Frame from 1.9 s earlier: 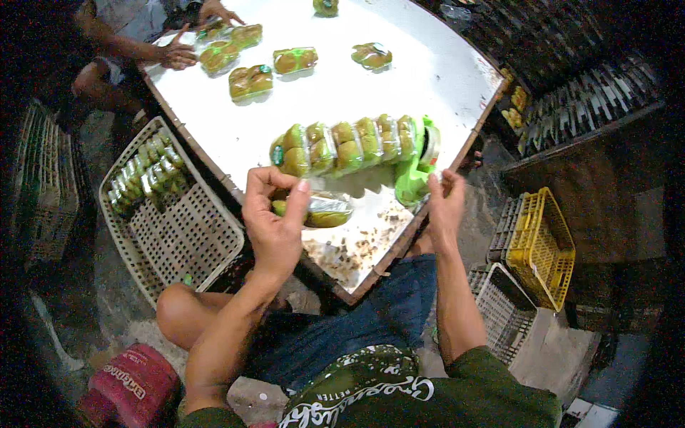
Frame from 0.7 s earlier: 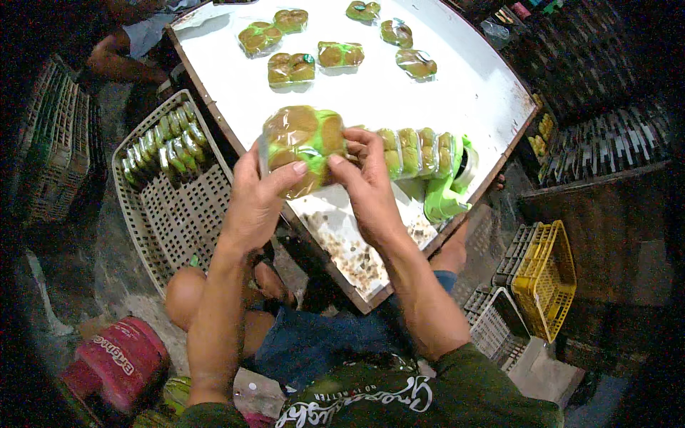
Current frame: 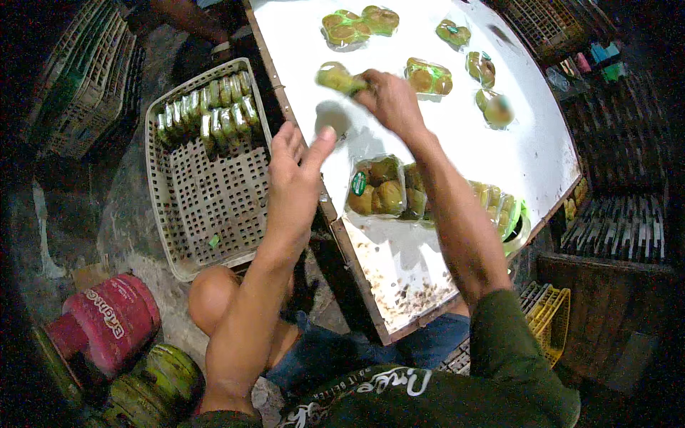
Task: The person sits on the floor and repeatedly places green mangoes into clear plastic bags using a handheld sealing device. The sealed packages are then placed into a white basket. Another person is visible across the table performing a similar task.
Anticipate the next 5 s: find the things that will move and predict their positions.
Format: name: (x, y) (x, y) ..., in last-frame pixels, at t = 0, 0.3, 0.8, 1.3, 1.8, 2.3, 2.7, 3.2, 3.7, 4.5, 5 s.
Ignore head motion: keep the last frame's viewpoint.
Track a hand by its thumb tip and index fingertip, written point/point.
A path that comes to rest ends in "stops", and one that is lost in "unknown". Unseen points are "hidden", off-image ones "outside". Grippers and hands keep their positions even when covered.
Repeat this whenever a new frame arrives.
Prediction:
clear bag of green buns: (340, 79) (413, 213) (450, 301) (438, 308) (447, 326) (434, 320) (436, 322) (451, 298) (417, 279) (401, 291) (371, 180)
left hand: (331, 132)/(307, 123) (394, 170)/(397, 156) (451, 261)/(441, 264) (424, 195)/(420, 209) (450, 256)/(439, 253) (444, 269)/(444, 216) (450, 283)/(437, 215) (442, 281)/(425, 278) (411, 233)/(400, 229) (409, 254)/(399, 252) (377, 195)/(356, 161)
right hand: (361, 99)/(361, 74) (433, 215)/(458, 170) (455, 284)/(461, 277) (484, 255)/(486, 245) (486, 296)/(509, 259) (438, 281)/(452, 275) (442, 291)/(455, 279) (455, 275)/(464, 278) (499, 261)/(503, 259) (423, 261)/(428, 244) (454, 122)/(455, 121)

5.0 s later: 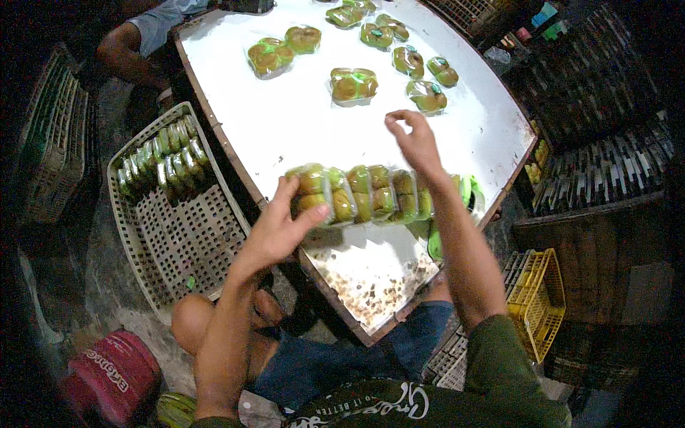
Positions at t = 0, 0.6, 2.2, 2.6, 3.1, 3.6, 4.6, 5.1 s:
clear bag of green buns: (310, 194) (295, 193) stops
clear bag of green buns: (426, 96) (358, 104) (385, 294) (384, 274) (371, 332) (366, 287) (360, 280) (376, 277)
left hand: (318, 207)/(297, 180) (325, 193)/(272, 137) (387, 314)/(368, 284) (322, 281)/(332, 267) (343, 235)/(344, 234) (349, 241)/(351, 241) (338, 239)/(323, 228) (358, 239)/(348, 227)
right hand: (386, 122)/(389, 120) (388, 115)/(381, 105) (453, 232)/(441, 222) (450, 254)/(445, 244) (450, 274)/(435, 268) (365, 267)/(387, 223) (456, 228)/(465, 211) (463, 250)/(455, 253)

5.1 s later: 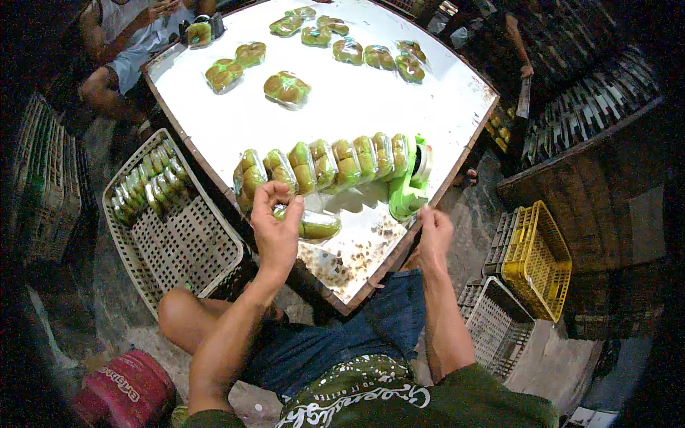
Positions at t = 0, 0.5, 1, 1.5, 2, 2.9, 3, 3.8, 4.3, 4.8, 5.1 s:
clear bag of green buns: (280, 170) (280, 170) (280, 170) (171, 183) (180, 212) stops
clear bag of green buns: (250, 175) (250, 175) (250, 175) (155, 188) (171, 218) stops
clear bag of green buns: (310, 224) (298, 244) (211, 177) (132, 198) (167, 222) stops
clear bag of green buns: (287, 89) (287, 89) (287, 89) (287, 89) (287, 89) (324, 223) (328, 223) (320, 236) (308, 229) (324, 239) (302, 200)
small bunch of bagged green buns: (314, 166) (314, 166) (314, 166) (186, 157) (190, 199) stops
left hand: (298, 199)/(287, 190) (297, 217)/(288, 211) (231, 171)/(196, 156) (153, 189)/(137, 192) (164, 217)/(159, 227) (291, 152)/(312, 163) (293, 166)/(305, 169) (259, 189)/(239, 172) (276, 195)/(280, 195) (299, 207)/(265, 173) (292, 202)/(278, 207)
right hand: (423, 205)/(419, 211) (309, 221)/(315, 201) (317, 170)/(333, 160) (178, 173)/(198, 136) (215, 142)/(227, 106) (332, 203)/(356, 168) (345, 198)/(371, 171) (349, 179)/(343, 174) (290, 218)/(287, 190) (323, 221)/(310, 197) (308, 194)/(318, 198)

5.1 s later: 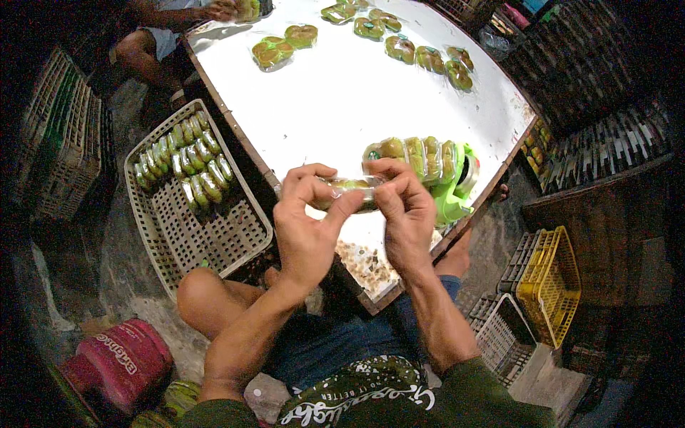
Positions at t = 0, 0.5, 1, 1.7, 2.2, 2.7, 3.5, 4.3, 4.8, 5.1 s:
clear bag of green buns: (353, 194) (359, 224) (350, 215) (338, 161) (361, 154) (121, 170) (159, 187) hidden hidden hidden
row of bagged green buns: (412, 159) (412, 159) (412, 159) (408, 159) (402, 150) (145, 151) (165, 180) stops
yellow plastic crate: (549, 285) (549, 285) (549, 285) (549, 285) (549, 285) (549, 285) (549, 285) (561, 282) (560, 291) (546, 269)
left hand: (353, 196)/(337, 199) (353, 186)/(349, 182) (337, 181)/(334, 176) (350, 165)/(336, 152) (390, 161)/(344, 142) (134, 162)/(122, 160) (160, 185)/(142, 173) (185, 178)/(170, 171) (159, 237)/(142, 235) (178, 229)/(160, 213)
right hand: (371, 191)/(380, 196) (465, 197)/(460, 206) (406, 205)/(397, 215) (402, 171)/(410, 160) (412, 146)/(436, 122) (148, 138)/(156, 123) (190, 245)/(185, 230) (540, 293)/(522, 312) (542, 303)/(532, 308) (530, 311)/(527, 310)

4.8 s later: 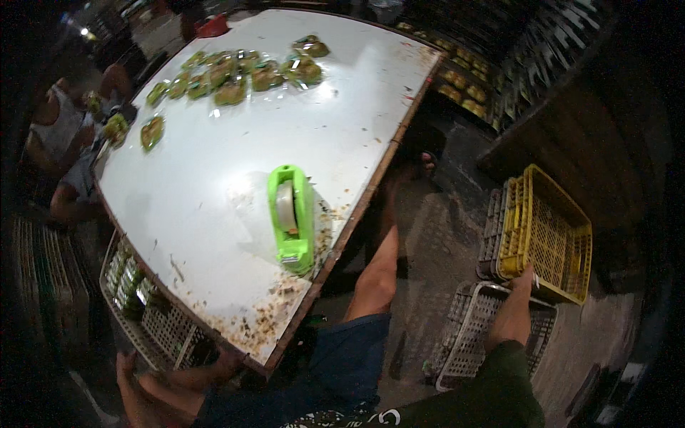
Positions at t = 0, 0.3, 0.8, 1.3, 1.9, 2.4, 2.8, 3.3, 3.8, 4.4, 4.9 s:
yellow plastic crate: (551, 235) (514, 232) (463, 198) (118, 229) (138, 314) (143, 298) (145, 300) (127, 310) stops
clear bag of green buns: hidden hidden hidden hidden hidden hidden hidden (151, 145) (201, 164) (195, 159) (195, 159)
clear bag of green buns: hidden hidden hidden hidden hidden hidden hidden (290, 73) (290, 73) (290, 73) (161, 223)
clear bag of green buns: hidden hidden hidden hidden hidden hidden hidden hidden (228, 90) (247, 82) (171, 187)
left hand: (132, 348)/(123, 349) (136, 339)/(123, 331) (164, 348)/(157, 347) (132, 388)/(136, 372) (183, 398)/(188, 389) (178, 379)/(186, 377) (177, 383)/(185, 384) (108, 354)/(105, 360) (184, 277)/(170, 257) (178, 284)/(169, 255) (156, 267)/(149, 244)
right hand: (532, 262)/(524, 269) (510, 291)/(509, 287) (510, 353)/(509, 327) (212, 303)/(217, 275) (161, 307)/(160, 287) (173, 353)/(169, 335) (178, 359)/(173, 340) (171, 308)/(174, 293) (224, 128)/(250, 118) (228, 88)/(256, 67) (181, 254)/(171, 231)

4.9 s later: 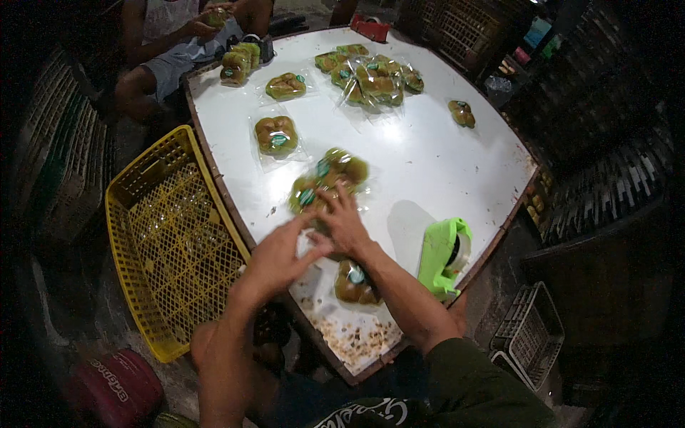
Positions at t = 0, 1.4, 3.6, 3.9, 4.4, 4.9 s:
clear bag of green buns: (358, 282) (327, 282) (342, 319) (351, 312) (345, 312) (344, 305)
clear bag of green buns: (312, 197) (287, 237) stops
clear bag of green buns: (342, 170) (308, 196) stops
left hand: (326, 249)/(309, 217) (297, 218)/(314, 219) (346, 298)/(316, 244) (349, 292)/(338, 269) (338, 276)/(322, 276) (338, 271)/(323, 274)
right hand: (310, 236)/(310, 209) (353, 278)/(366, 256) (359, 302)/(355, 288) (363, 301)/(364, 292) (443, 278)/(448, 270) (440, 296)/(433, 303)

